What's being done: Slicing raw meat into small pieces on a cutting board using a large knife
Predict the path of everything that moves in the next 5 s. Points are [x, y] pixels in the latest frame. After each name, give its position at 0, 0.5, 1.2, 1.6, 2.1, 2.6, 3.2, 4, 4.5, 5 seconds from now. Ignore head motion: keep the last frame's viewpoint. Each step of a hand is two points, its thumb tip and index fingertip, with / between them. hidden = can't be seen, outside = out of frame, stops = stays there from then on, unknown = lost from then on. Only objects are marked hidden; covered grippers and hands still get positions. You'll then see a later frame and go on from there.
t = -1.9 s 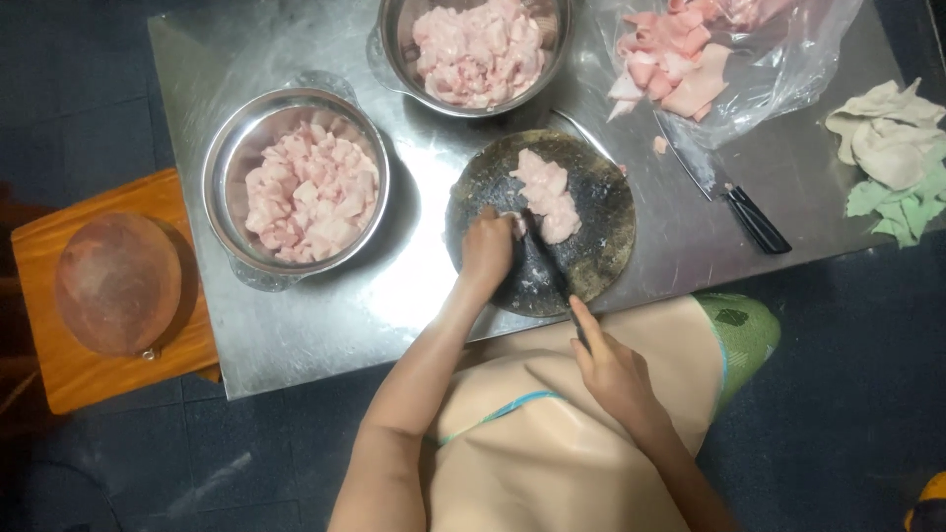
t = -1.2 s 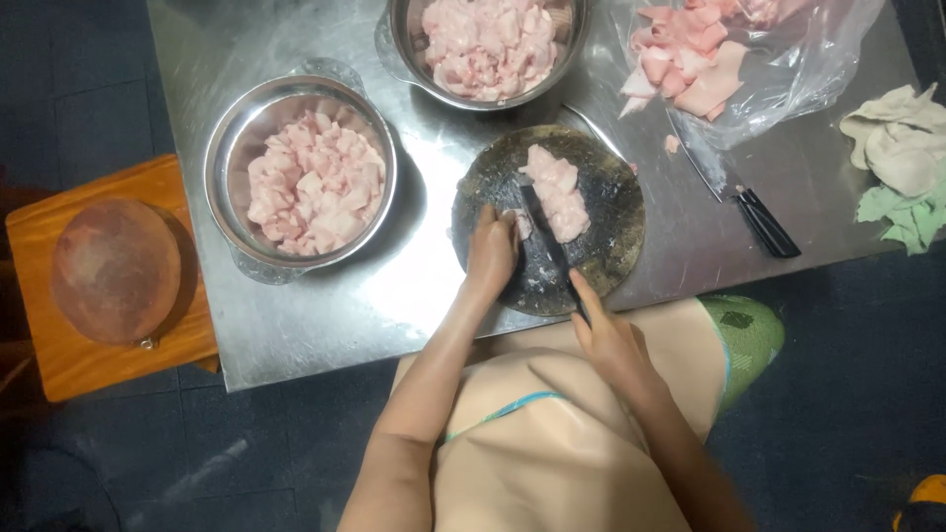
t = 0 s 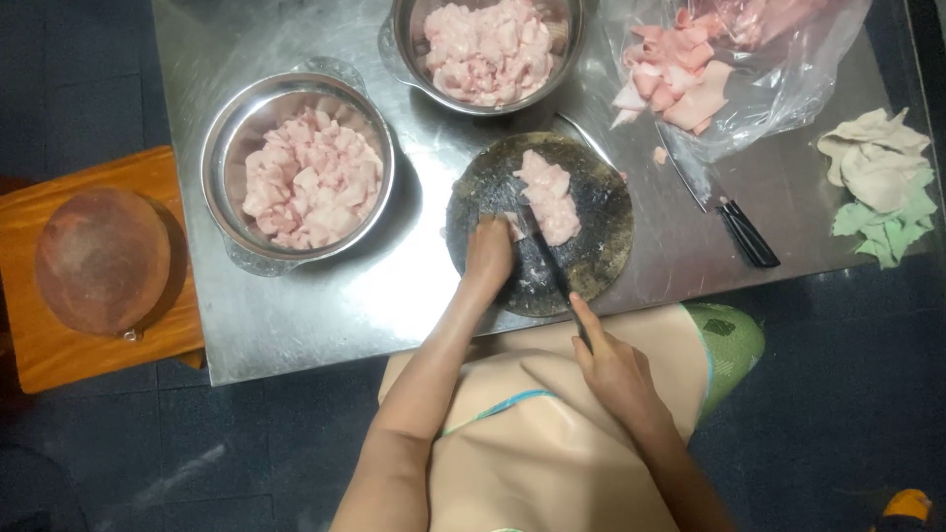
black cleaver: [553, 266] [514, 221] [559, 258] [566, 240] [534, 286] [513, 248] [526, 276] [528, 242] [590, 285] [564, 258]
left hand: [508, 237]/[508, 241] [513, 249]/[506, 237] [505, 237]/[502, 229] [499, 247]/[500, 200] [496, 251]/[494, 248] [493, 243]/[495, 245] [491, 238]/[491, 237] [500, 236]/[497, 223] [527, 173]/[512, 169] [531, 189]/[528, 177]
right hand: [579, 344]/[573, 294] [533, 278]/[527, 232] [585, 298]/[576, 259] [587, 306]/[586, 258] [566, 360]/[558, 314] [538, 306]/[530, 262] [556, 337]/[546, 294] [545, 289]/[541, 241] [604, 355]/[610, 307] [589, 317]/[584, 271]

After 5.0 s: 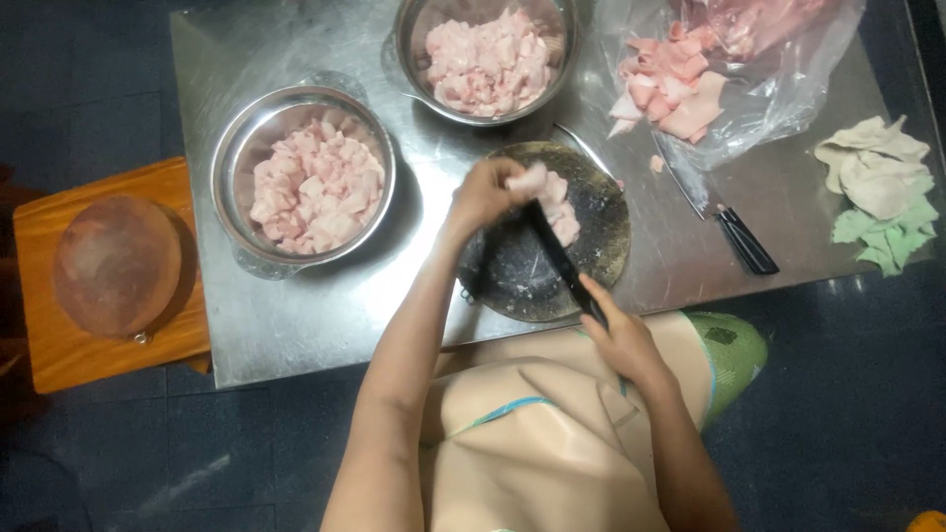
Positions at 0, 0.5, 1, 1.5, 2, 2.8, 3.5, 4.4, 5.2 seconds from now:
black cleaver: [562, 263] [542, 273] [550, 248] [614, 261] [581, 258] [499, 231] [598, 258] [574, 260] [539, 267]
small pale meat chunk: hidden hidden hidden [553, 172] [550, 174] [550, 174] [550, 174] [518, 167] [507, 227]
left hand: [529, 195]/[526, 184] [506, 240]/[506, 235] [520, 231]/[517, 226] [544, 185]/[538, 176] [519, 231]/[515, 239] [485, 235]/[488, 238] [554, 233]/[556, 207] [513, 179]/[515, 170] [500, 234]/[498, 234]
right hand: [587, 321]/[582, 276] [563, 341]/[560, 297] [562, 302]/[565, 252] [615, 327]/[628, 280] [591, 333]/[600, 284] [520, 288]/[516, 246] [600, 319]/[612, 273] [586, 332]/[594, 284] [562, 332]/[560, 287]

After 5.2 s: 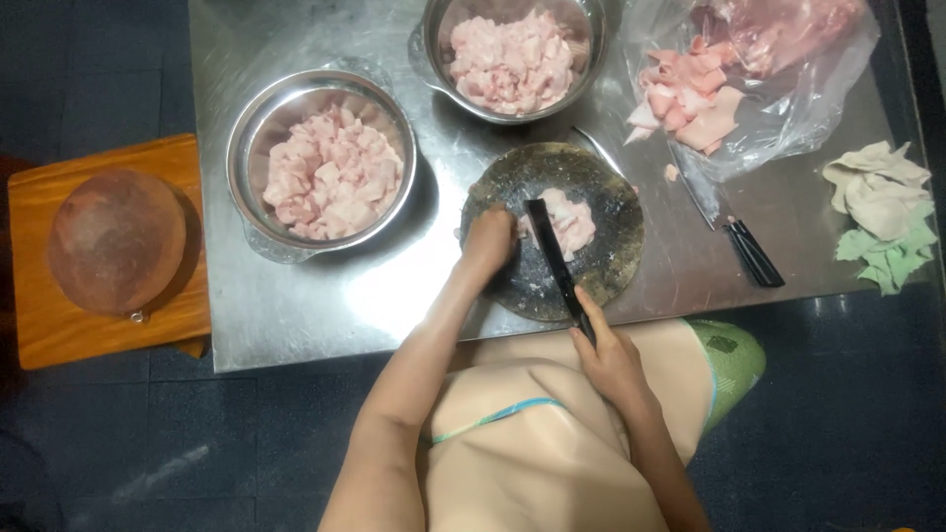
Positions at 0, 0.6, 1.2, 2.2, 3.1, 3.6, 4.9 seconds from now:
black cleaver: [557, 266] [531, 240] [551, 264] [536, 273] [620, 269] [570, 267] [625, 274]
pile of raw meat pieces: [568, 223] [568, 223] [568, 223] [568, 223] [568, 228] [556, 217] [523, 25]
small pale meat chunk: [520, 226] [509, 229] [501, 231] hidden hidden hidden hidden
left hand: [513, 233]/[511, 232] [515, 237]/[511, 233] [499, 238]/[501, 224] [500, 238]/[499, 236] [563, 206]/[557, 176] [572, 214]/[558, 193] outside
right hand: [577, 332]/[577, 287] [553, 301]/[549, 258] [573, 310]/[571, 267] [558, 341]/[554, 297] [622, 314]/[633, 276] [564, 316]/[578, 271] [612, 337]/[637, 294]

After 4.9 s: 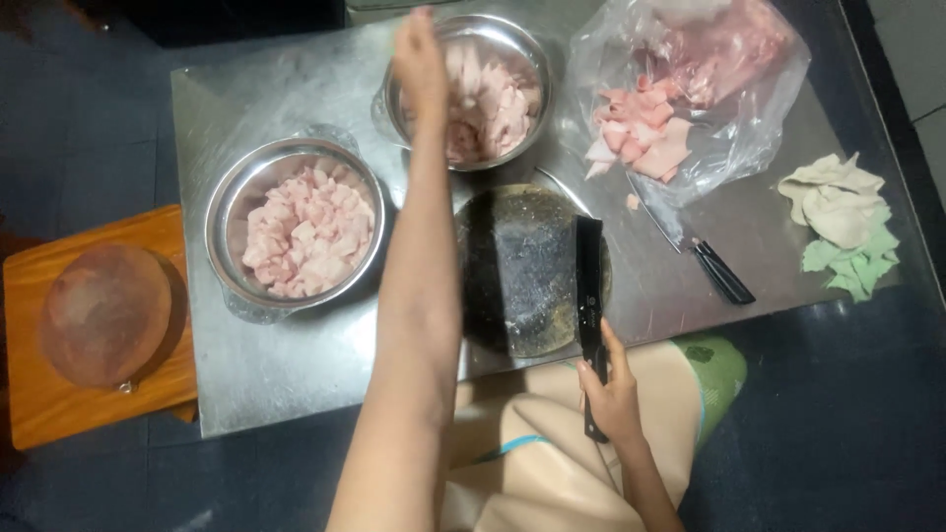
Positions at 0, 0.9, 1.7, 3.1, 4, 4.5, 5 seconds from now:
black cleaver: [590, 303] [565, 295] [561, 296] [601, 299] [589, 298] [537, 291] [520, 302]
handful of raw meat chunks: hidden [284, 224] [302, 221] [530, 256] [526, 255] [513, 246] [513, 246]
left hand: [417, 17]/[428, 8] [306, 211]/[286, 193] [316, 214]/[301, 200] [505, 235]/[509, 220] [514, 241]/[510, 230] [485, 270]/[478, 258] [488, 268]/[484, 267]
right hand: [583, 366]/[604, 321] [574, 344]/[585, 307] [573, 343]/[583, 306] [595, 354]/[617, 314] [587, 360]/[607, 317] [559, 354]/[559, 311] [552, 373]/[541, 332]

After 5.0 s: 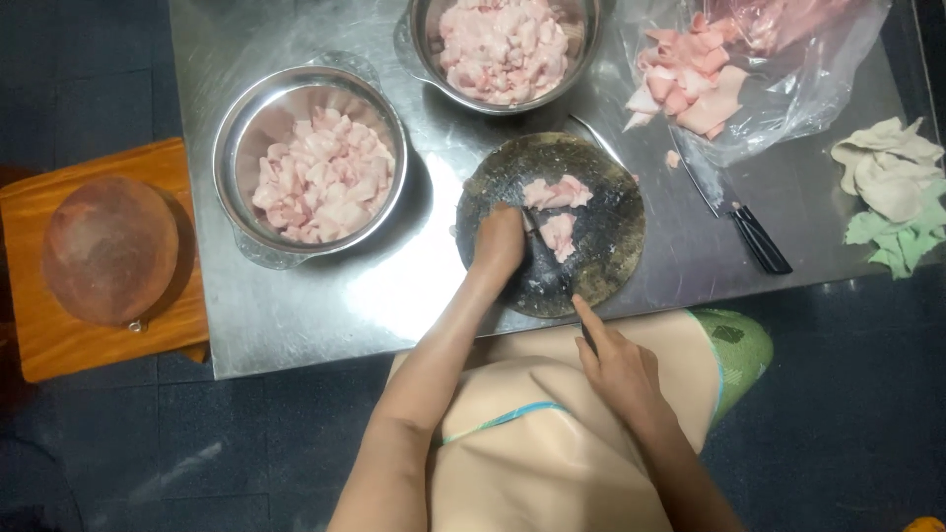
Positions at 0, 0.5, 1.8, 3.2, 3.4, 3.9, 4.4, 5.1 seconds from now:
black cleaver: [554, 266] [546, 231] [547, 272] [609, 273] [610, 270] [582, 275] [532, 268] [568, 237]
left hand: [516, 228]/[511, 226] [518, 229]/[513, 227] [513, 237]/[510, 236] [557, 252]/[546, 239] [559, 231]/[547, 231] [482, 246]/[471, 217] [499, 240]/[502, 243] [546, 233]/[545, 222]
right hand: [583, 342]/[575, 299] [566, 294]/[563, 253] [571, 344]/[567, 301] [615, 337]/[632, 293] [614, 342]/[631, 298] [595, 350]/[604, 306] [557, 336]/[550, 291] [584, 299]/[589, 255]

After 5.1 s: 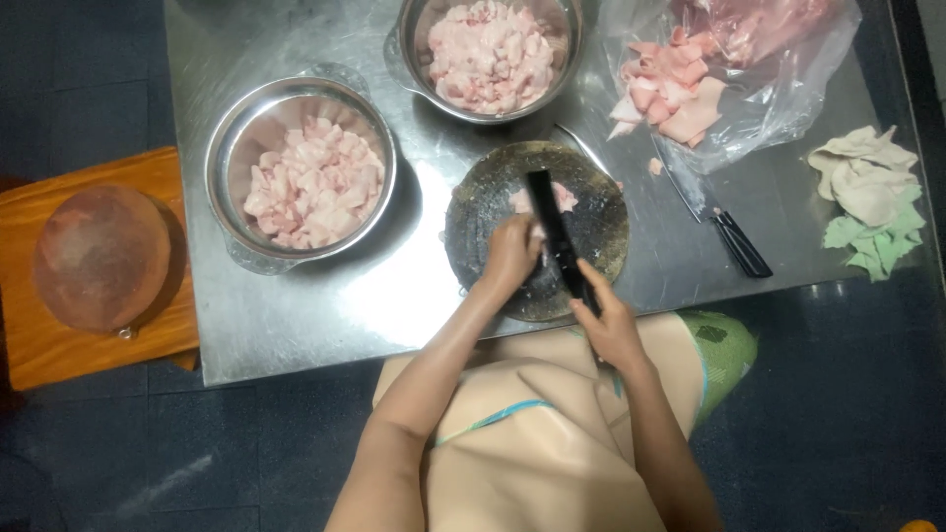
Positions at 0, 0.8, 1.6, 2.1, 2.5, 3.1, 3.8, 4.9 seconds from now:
black cleaver: [559, 239] [579, 245] [508, 245] [524, 265] [504, 233] [627, 261] [546, 262] [538, 259]
left hand: [538, 236]/[537, 226] [505, 215]/[504, 207] [490, 235]/[492, 239] [488, 241]/[488, 246] [484, 237]/[484, 241] [565, 200]/[566, 185] [497, 247]/[479, 208] [496, 224]/[495, 221]
right hand: [576, 300]/[580, 257] [589, 319]/[600, 274] [536, 304]/[527, 266] [555, 332]/[547, 291] [530, 290]/[525, 250] [633, 326]/[647, 284] [574, 337]/[570, 295] [565, 317]/[559, 274]

